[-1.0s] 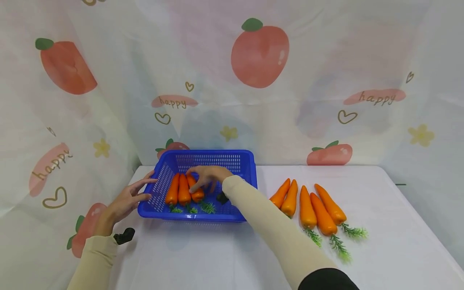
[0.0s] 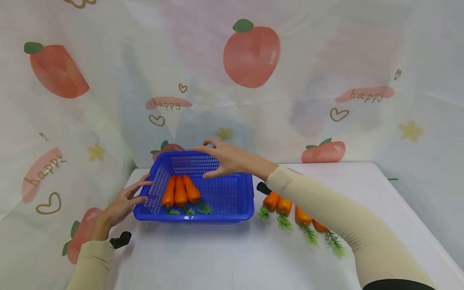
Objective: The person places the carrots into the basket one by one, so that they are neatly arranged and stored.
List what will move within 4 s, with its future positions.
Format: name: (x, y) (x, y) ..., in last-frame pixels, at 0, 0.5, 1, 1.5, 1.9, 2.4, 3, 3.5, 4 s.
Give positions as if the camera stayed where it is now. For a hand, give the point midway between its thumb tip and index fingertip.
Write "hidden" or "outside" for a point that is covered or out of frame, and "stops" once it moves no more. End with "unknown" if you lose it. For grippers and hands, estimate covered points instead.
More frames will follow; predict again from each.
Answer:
right hand: (206, 164) (248, 165) (290, 168) (310, 174) (320, 181) (325, 193) stops

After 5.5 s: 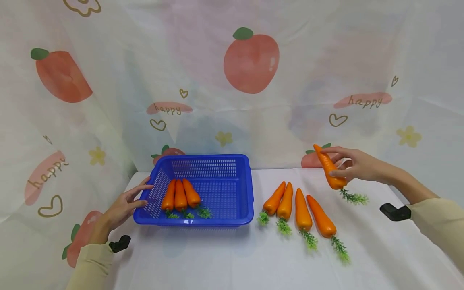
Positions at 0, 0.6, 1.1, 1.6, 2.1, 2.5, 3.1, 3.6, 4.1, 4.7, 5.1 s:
orange toy carrot: (330, 168) (305, 158) (266, 157) (233, 161) (211, 172) (204, 182) (202, 188) stops
right hand: (333, 163) (306, 154) (267, 154) (234, 158) (212, 168) (205, 176) (203, 184) (201, 186) (201, 186) (201, 184) (202, 177)

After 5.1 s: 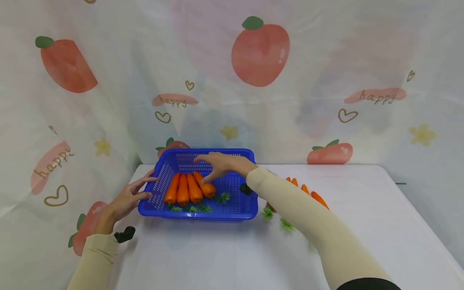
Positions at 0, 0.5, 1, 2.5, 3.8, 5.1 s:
orange toy carrot: (320, 201) (320, 201) (320, 201) (320, 201) (329, 215) (339, 190)
right hand: (207, 172) (223, 165) (267, 167) (326, 194) (325, 207) (333, 179)

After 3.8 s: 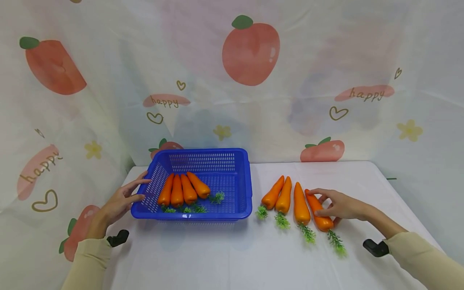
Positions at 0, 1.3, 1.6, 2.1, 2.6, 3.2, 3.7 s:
orange toy carrot: (319, 212) (325, 185) (323, 172) (314, 160) (282, 146) (235, 145) (211, 164)
right hand: (319, 204) (325, 176) (325, 165) (317, 153) (285, 141) (239, 142) (212, 160)

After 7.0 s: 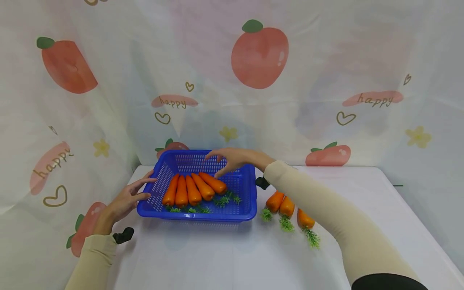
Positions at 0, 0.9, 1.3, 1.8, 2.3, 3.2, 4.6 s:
orange toy carrot: (305, 217) (305, 217) (305, 217) (305, 217) (305, 217) (311, 206) (317, 205)
right hand: (218, 168) (277, 168) (302, 176) (315, 187) (312, 195) (307, 202) (309, 201)

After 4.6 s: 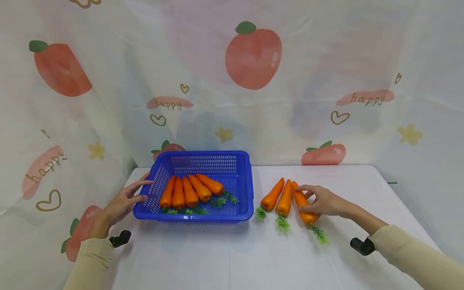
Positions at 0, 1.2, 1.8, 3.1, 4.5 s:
orange toy carrot: (304, 205) (316, 178) (298, 170) (197, 172) (167, 185)
right hand: (304, 200) (317, 174) (299, 167) (198, 168) (171, 179)

